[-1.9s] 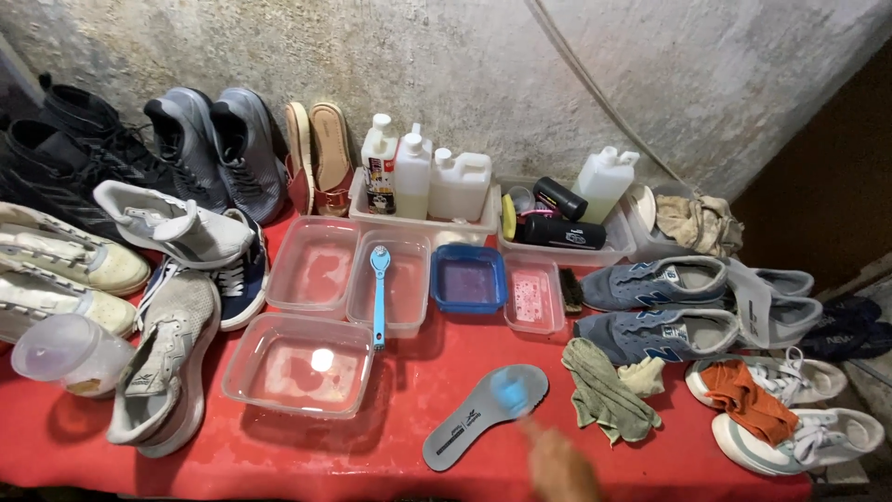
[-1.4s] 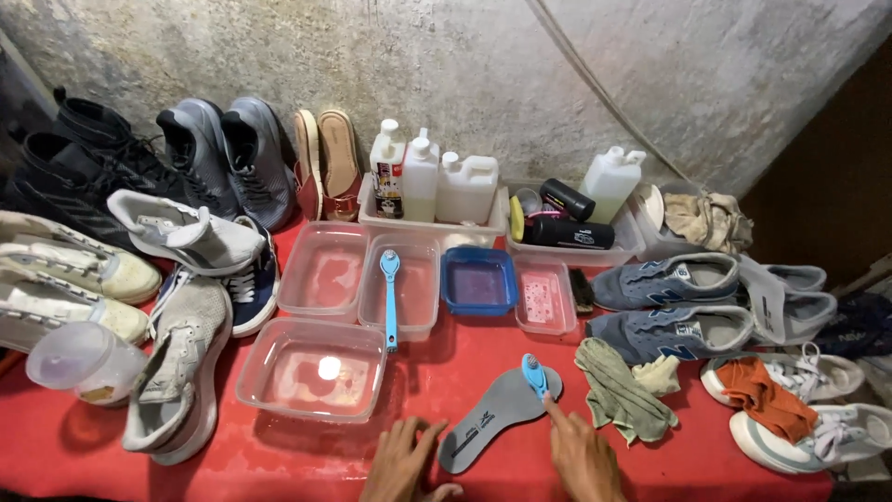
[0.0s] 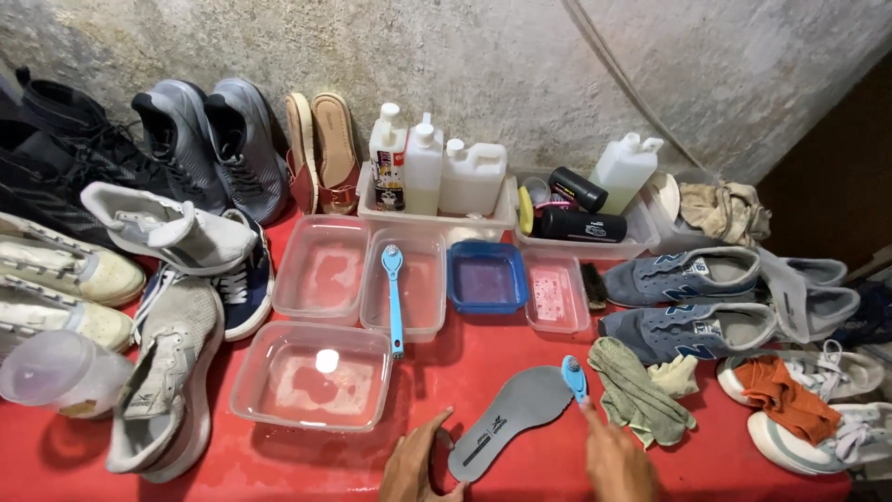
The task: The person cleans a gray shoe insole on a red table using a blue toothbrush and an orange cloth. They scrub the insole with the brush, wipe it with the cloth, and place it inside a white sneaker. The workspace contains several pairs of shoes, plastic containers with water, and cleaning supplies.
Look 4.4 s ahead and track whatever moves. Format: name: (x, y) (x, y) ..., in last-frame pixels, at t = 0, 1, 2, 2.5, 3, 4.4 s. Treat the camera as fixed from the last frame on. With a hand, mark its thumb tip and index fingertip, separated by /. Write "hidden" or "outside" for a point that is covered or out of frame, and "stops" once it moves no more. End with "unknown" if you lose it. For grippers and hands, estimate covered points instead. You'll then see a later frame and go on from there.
gray shoe insole: (510, 417) (483, 433) (510, 418) stops
blue toothbrush-style brush: (583, 397) (332, 281) (555, 417) (525, 430) (523, 445) (565, 400)
left hand: (462, 488)/(447, 409) (433, 463)/(446, 426) (463, 490)/(452, 414) (457, 491)/(451, 412) (454, 488)/(449, 411) (471, 486)/(463, 443)
right hand: (579, 440)/(569, 408) (360, 287)/(346, 280) (567, 464)/(543, 430) (535, 477)/(516, 441) (542, 491)/(522, 457) (580, 440)/(555, 405)

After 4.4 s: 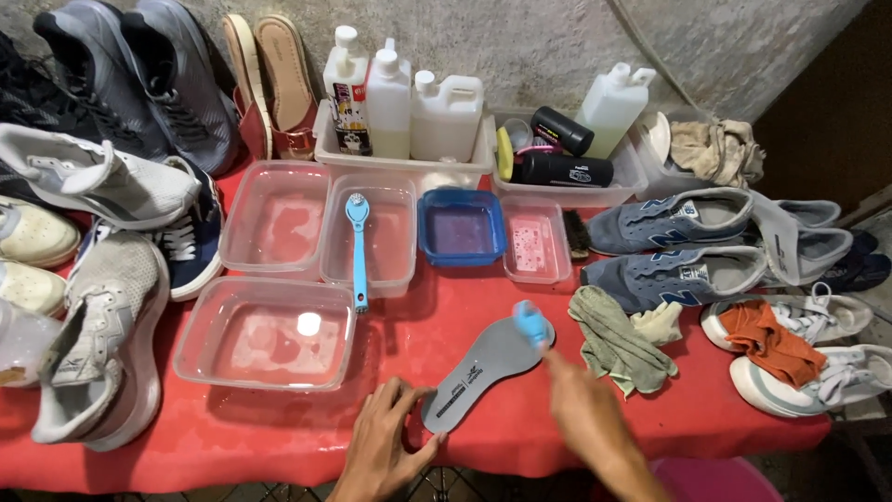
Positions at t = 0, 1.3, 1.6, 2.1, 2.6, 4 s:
blue toothbrush-style brush: (542, 346) (565, 365) (528, 372) (533, 358) (526, 373) (525, 374)
right hand: (557, 385)/(532, 352) (577, 409)/(553, 374) (552, 409)/(530, 381) (552, 404)/(522, 371) (542, 422)/(508, 385) (543, 410)/(522, 385)

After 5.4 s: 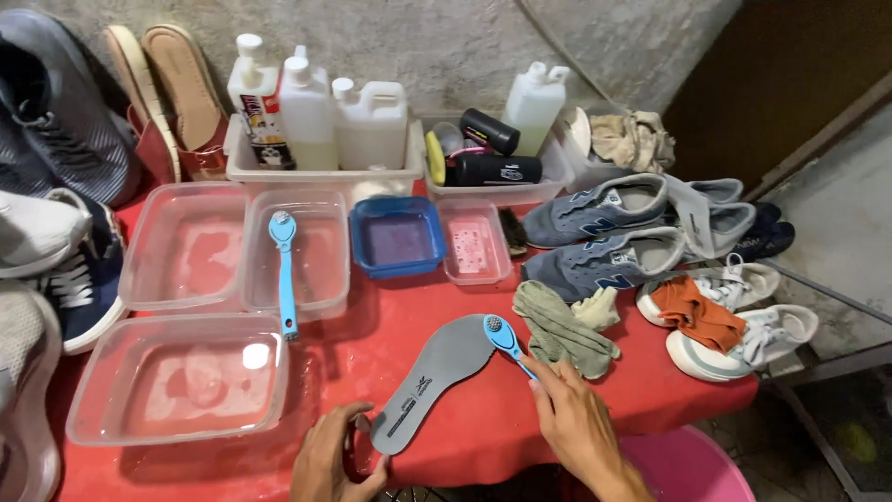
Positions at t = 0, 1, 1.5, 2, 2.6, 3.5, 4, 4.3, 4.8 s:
gray shoe insole: (432, 375) (435, 377) (416, 458) (416, 458) (420, 399) (414, 392) (424, 395) (425, 381) (424, 374)
orange cloth: (695, 312) (686, 296) (483, 347) (448, 425) (449, 358) (435, 367) (460, 350) (478, 349) (462, 363)
left hand: (384, 462)/(371, 407) (400, 430)/(380, 418) (479, 332)/(460, 335) (441, 429)/(454, 424) (416, 434)/(405, 392) stops
right hand: (536, 387)/(522, 360) (705, 301)/(711, 292) (506, 317)/(481, 286) (437, 417)/(438, 401) (480, 351)/(451, 331) (459, 370)/(434, 366) (471, 353)/(453, 360) (488, 348)/(468, 352) (479, 359)/(462, 352)

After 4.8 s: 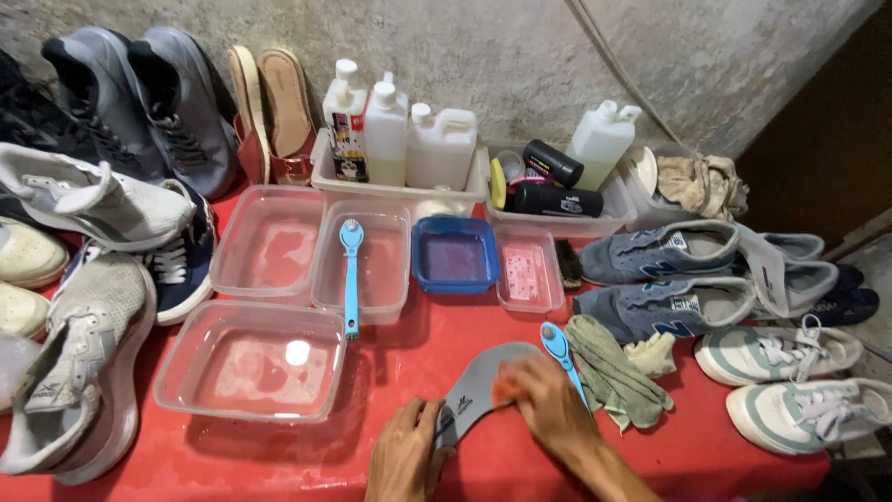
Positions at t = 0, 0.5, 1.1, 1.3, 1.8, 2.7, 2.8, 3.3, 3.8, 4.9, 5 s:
gray shoe insole: (481, 388) (484, 391) (489, 392) (488, 393) (488, 397) (488, 418) (487, 422) (476, 412) (477, 412) stops
orange cloth: (506, 386) (522, 363) (522, 370) (505, 393) (513, 359) (484, 376) (462, 429) (514, 378) (517, 361) (435, 449) (441, 426)
left hand: (449, 452)/(441, 405) (447, 451)/(443, 404) (447, 448)/(443, 404) (450, 448)/(444, 405) (449, 448)/(443, 403) (420, 473)/(410, 422) (419, 472)/(410, 422) (424, 467)/(411, 418) (425, 467)/(412, 414) (422, 472)/(409, 414) (418, 475)/(409, 416)
right hand: (522, 386)/(505, 376) (532, 372)/(513, 369) (526, 373)/(511, 374) (519, 390)/(499, 388) (516, 373)/(497, 376) (486, 394)/(465, 398) (474, 413)/(457, 422) (510, 396)/(497, 390) (525, 366)/(512, 354) (450, 440)/(434, 419) (449, 428)/(445, 408)

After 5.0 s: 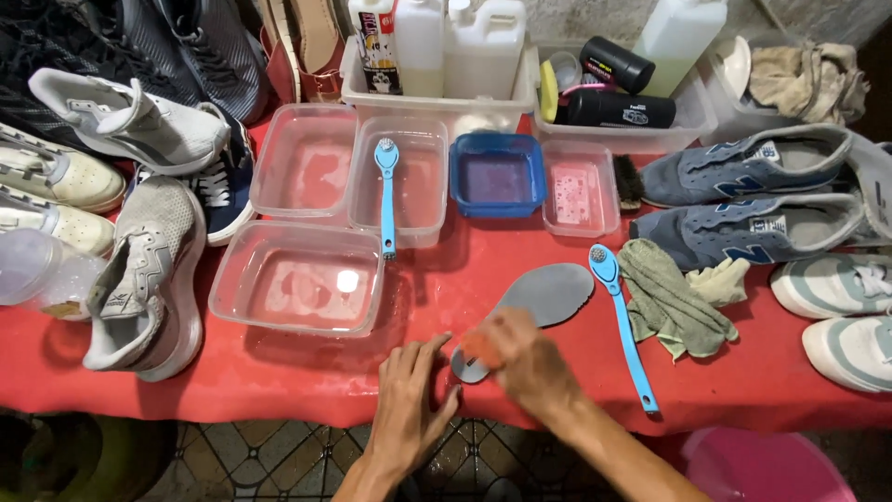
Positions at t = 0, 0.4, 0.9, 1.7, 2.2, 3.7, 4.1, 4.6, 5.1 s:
orange cloth: (479, 347) (475, 352) (505, 339) (494, 339) (510, 332) (467, 369) (501, 343) (480, 374) (562, 297)
right hand: (487, 349)/(483, 330) (478, 363)/(467, 352) (502, 344)/(491, 327) (496, 348)/(491, 319) (516, 320)/(509, 314) (460, 359)/(465, 358) (492, 344)/(494, 340) (481, 366)/(481, 359) (551, 299)/(545, 301)

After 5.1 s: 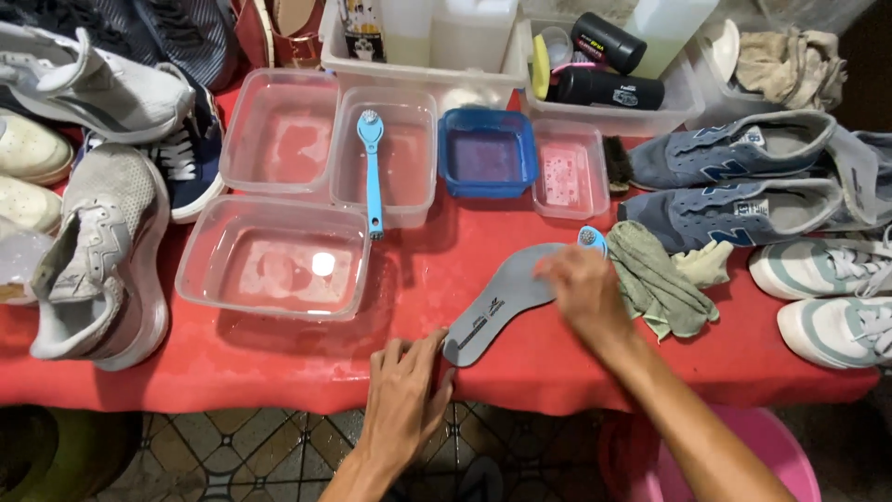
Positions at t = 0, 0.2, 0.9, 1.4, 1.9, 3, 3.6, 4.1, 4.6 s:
orange cloth: (551, 271) (497, 311) (517, 264) (512, 275) (506, 285) hidden (539, 247) hidden hidden
right hand: (540, 273)/(533, 276) (513, 299)/(503, 306) (512, 265)/(508, 267) (466, 314)/(465, 310) (486, 294)/(487, 290) (524, 285)/(524, 287) (532, 250)/(529, 254) (531, 270)/(529, 273) (536, 242)/(541, 245)

